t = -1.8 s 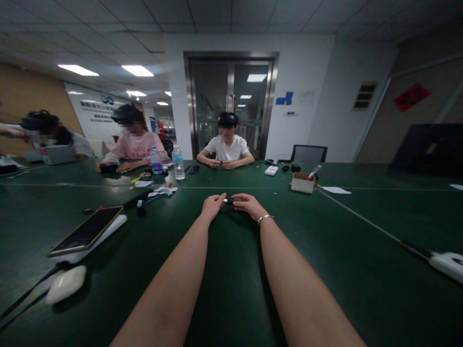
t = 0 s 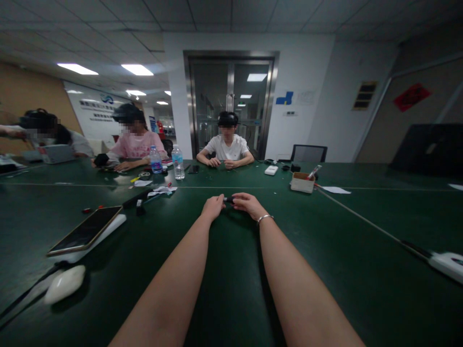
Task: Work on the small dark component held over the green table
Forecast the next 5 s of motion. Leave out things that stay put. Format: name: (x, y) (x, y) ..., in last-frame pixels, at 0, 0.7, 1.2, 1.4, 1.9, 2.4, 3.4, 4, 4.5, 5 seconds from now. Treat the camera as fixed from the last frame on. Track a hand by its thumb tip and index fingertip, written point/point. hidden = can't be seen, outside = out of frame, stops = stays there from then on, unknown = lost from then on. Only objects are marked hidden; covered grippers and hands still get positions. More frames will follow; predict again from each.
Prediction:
small black component: (229, 200) (230, 200) (231, 199) (231, 200) (230, 200) (230, 200) (230, 202) (225, 204) (268, 199) hidden
left hand: (223, 193)/(225, 207) (226, 193)/(225, 197) (226, 194)/(225, 199) (226, 194)/(225, 200) (226, 193)/(224, 204) (226, 193)/(224, 203) (230, 200)/(233, 196) (225, 195)/(224, 196) (221, 194)/(222, 192) (234, 191)/(231, 189)
right hand: (234, 201)/(233, 196) (234, 200)/(234, 196) (235, 200)/(234, 195) (235, 201)/(234, 196) (234, 202)/(234, 196) (234, 202)/(233, 196) (229, 208)/(228, 204) (225, 209)/(230, 206) (264, 202)/(269, 201) unknown

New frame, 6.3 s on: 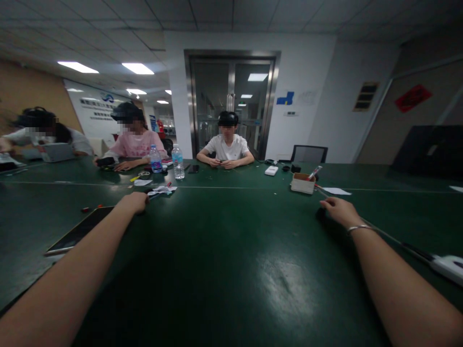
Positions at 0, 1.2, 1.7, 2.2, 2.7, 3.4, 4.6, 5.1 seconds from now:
left hand: (145, 207)/(148, 203) (215, 202)/(215, 201) (232, 202)/(233, 200) (228, 199)/(230, 198) (230, 200)/(230, 202) (228, 197)/(228, 205) (228, 197)/(229, 205) (231, 202)/(230, 202)
right hand: (322, 202)/(322, 205) (289, 182)/(294, 173) (225, 211)/(228, 203) (230, 206)/(230, 201) (235, 202)/(234, 198) (235, 203)/(234, 197) (235, 202)/(233, 197) (235, 198)/(235, 198)

